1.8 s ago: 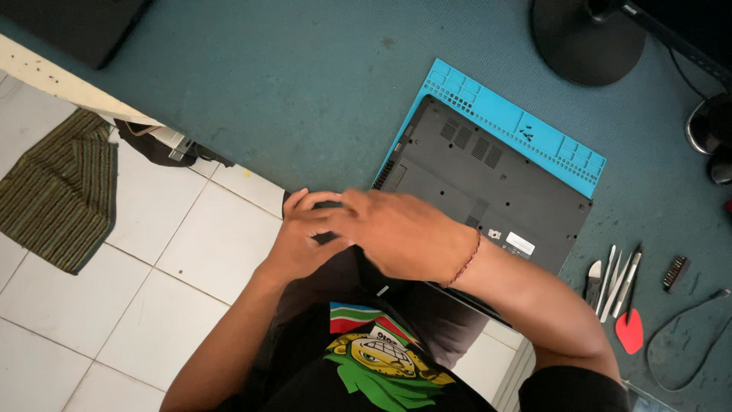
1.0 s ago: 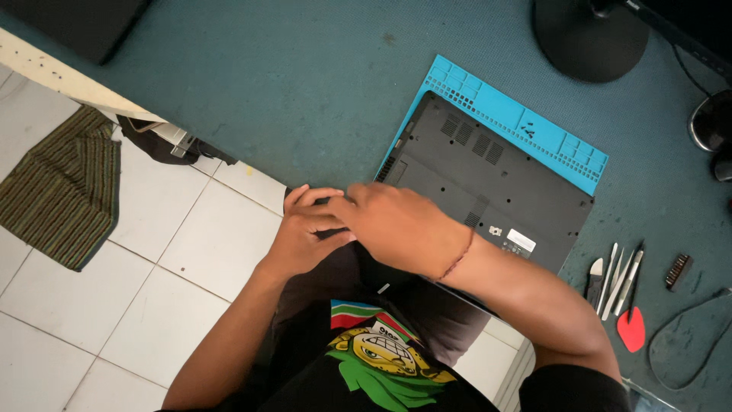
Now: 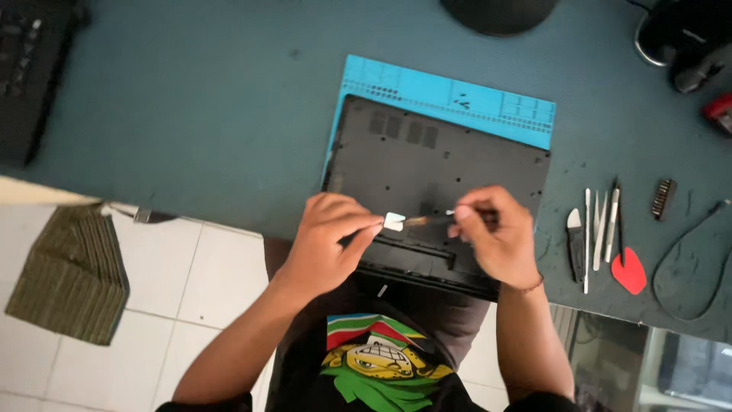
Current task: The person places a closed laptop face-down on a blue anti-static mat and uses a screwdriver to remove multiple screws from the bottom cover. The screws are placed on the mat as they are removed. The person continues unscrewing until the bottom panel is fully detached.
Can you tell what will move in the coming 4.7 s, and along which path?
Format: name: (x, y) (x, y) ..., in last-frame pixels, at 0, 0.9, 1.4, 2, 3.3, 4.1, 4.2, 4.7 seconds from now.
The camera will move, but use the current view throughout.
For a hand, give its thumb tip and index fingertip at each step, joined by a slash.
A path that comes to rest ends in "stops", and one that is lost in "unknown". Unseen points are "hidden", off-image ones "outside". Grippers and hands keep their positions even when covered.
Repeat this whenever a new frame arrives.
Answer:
black and red precision screwdriver: (452, 216) (496, 213) (495, 211) (384, 228) (290, 246) hidden hidden hidden
left hand: (378, 228)/(383, 224) (453, 114)/(453, 117) (361, 155)/(367, 159) (264, 253)/(309, 225) (319, 252)/(307, 231) (319, 248)/(307, 235) (318, 249)/(306, 235) (321, 253)/(306, 237)
right hand: (461, 209)/(461, 204) (505, 211)/(508, 209) (499, 210)/(506, 210) (385, 224)/(388, 221) (309, 226)/(318, 242) (304, 256)/(301, 250) (311, 247)/(305, 229) (308, 246)/(312, 235)

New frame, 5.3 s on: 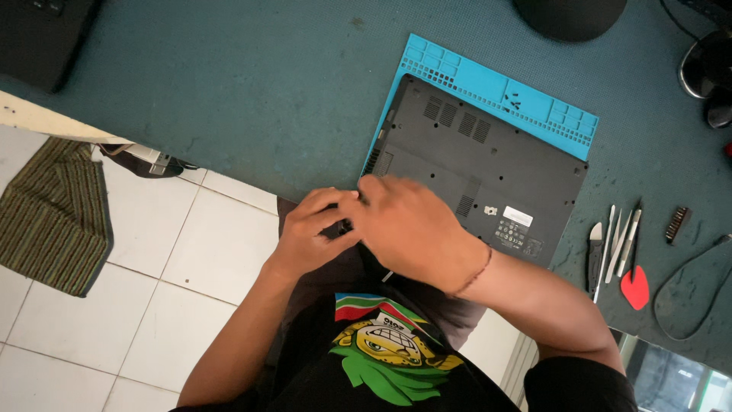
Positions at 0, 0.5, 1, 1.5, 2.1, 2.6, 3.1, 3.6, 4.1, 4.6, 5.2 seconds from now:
black and red precision screwdriver: hidden hidden (356, 205) (355, 207) (351, 222) (401, 198) (476, 212) (550, 227) (548, 229) (548, 226) (554, 226)
small black screw: hidden hidden hidden hidden hidden hidden (418, 219) (490, 199) hidden hidden hidden
left hand: (364, 228)/(354, 212) (366, 228)/(354, 213) (366, 229)/(356, 210) (365, 226)/(356, 214) (365, 226)/(356, 212) (368, 231)/(360, 208) (409, 237)/(405, 218) (489, 198)/(484, 199) (525, 108)/(518, 108) (512, 110)/(512, 106) (510, 109)/(508, 110)
right hand: (363, 218)/(363, 215) (364, 209)/(362, 206) (355, 219)/(359, 213) (361, 222)/(355, 218) (369, 217)/(359, 204) (397, 206)/(382, 175) (487, 204)/(497, 186) (568, 222)/(573, 224) (560, 227)/(565, 230) (559, 222)/(563, 227) (571, 222)/(568, 228)

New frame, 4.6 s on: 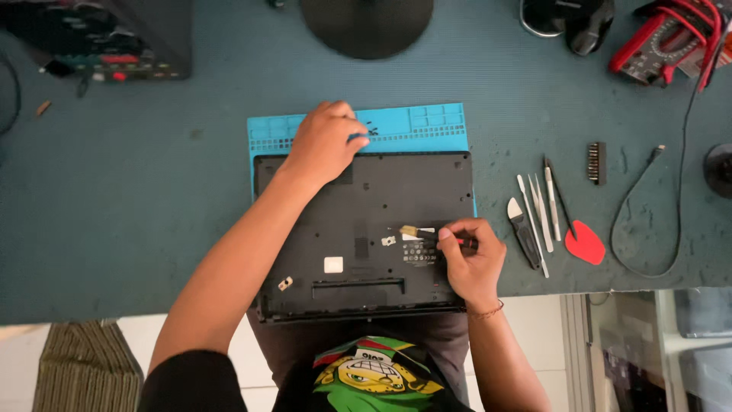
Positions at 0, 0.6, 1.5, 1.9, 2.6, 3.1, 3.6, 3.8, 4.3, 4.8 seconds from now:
black and red precision screwdriver: (437, 237) (443, 234) (455, 232) (443, 236) (430, 240) (424, 244) (371, 244) (371, 242) hidden hidden
left hand: (363, 141)/(361, 138) (334, 157)/(334, 158) (193, 309)/(234, 262) (193, 329)/(239, 262) (299, 299)/(286, 270) (386, 304)/(363, 261) stops
right hand: (445, 229)/(451, 232) (456, 224)/(456, 230) (465, 229)/(477, 240) (450, 232)/(466, 244) (438, 230)/(450, 240) (421, 237)/(438, 239) (365, 241)/(379, 239) (365, 240)/(382, 235) (365, 250)/(369, 244) (374, 257)/(371, 258)

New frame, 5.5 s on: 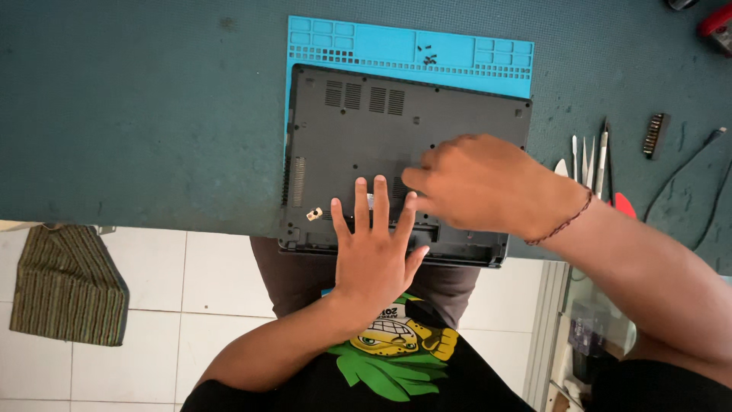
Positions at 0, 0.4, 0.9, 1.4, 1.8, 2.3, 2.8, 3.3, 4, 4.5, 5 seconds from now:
black and red precision screwdriver: hidden hidden hidden hidden hidden hidden hidden hidden hidden (475, 178) (511, 210)
small black screw: hidden hidden hidden hidden hidden hidden hidden hidden hidden (424, 185) (461, 217)
left hand: (426, 245)/(412, 196) (426, 245)/(412, 197) (425, 245)/(413, 197) (425, 246)/(412, 202) (424, 244)/(411, 200) (427, 249)/(415, 198) (424, 246)/(412, 200) (429, 255)/(416, 196) (411, 243)/(411, 198) (417, 257)/(416, 195) (411, 260)/(413, 197)
right hand: (416, 200)/(421, 184) (425, 204)/(423, 175) (432, 191)/(420, 181) (424, 203)/(419, 194) (423, 197)/(414, 188) (419, 187)/(426, 179) (424, 209)/(409, 196) (425, 189)/(430, 174) (424, 200)/(425, 180) (480, 180)/(472, 166) (529, 194)/(526, 192)

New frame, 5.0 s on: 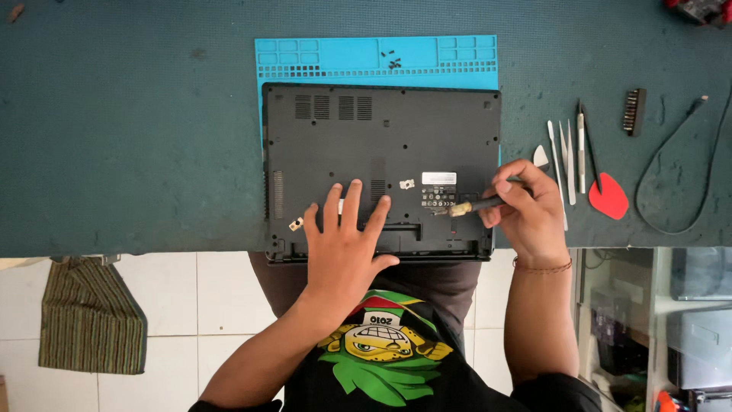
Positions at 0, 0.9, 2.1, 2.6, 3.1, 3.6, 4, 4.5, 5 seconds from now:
black and red precision screwdriver: (485, 203) (510, 197) (515, 181) (529, 183) (591, 203) (574, 198) (457, 202) (430, 178) (430, 183)
left hand: (394, 261)/(386, 199) (433, 205)/(433, 207) (406, 77)/(410, 66) (439, 197)/(432, 192) (491, 291)/(483, 276) (484, 288)/(475, 273) (415, 245)/(403, 234) (416, 226)/(401, 197) (417, 222)/(404, 191)
right hand: (500, 185)/(497, 183) (532, 190)/(530, 189) (534, 178)/(529, 181) (541, 191)/(552, 185) (615, 208)/(652, 192) (593, 200)/(627, 178) (458, 205)/(474, 174) (438, 177)/(443, 147) (414, 181)/(434, 178)

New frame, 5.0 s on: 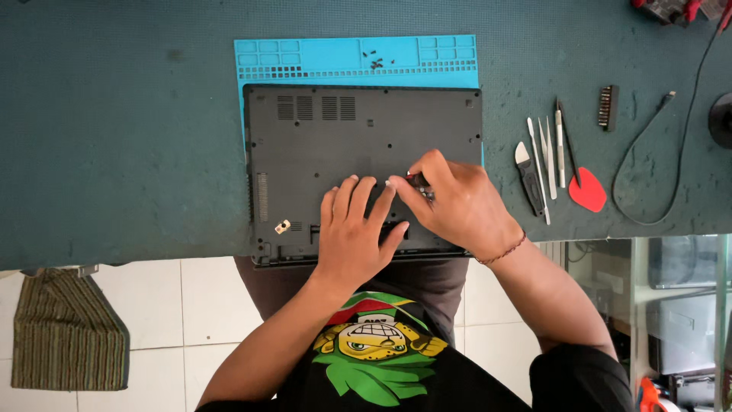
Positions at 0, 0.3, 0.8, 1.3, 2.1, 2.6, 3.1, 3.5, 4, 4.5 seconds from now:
right hand: (400, 178)/(419, 175) (409, 176)/(421, 174) (406, 192)/(398, 186) (397, 180)/(420, 167) (406, 172)/(418, 165) (397, 187)/(399, 185) (391, 190)/(400, 177) (391, 175)/(416, 171) (401, 163)/(420, 172) (397, 188)/(399, 184)

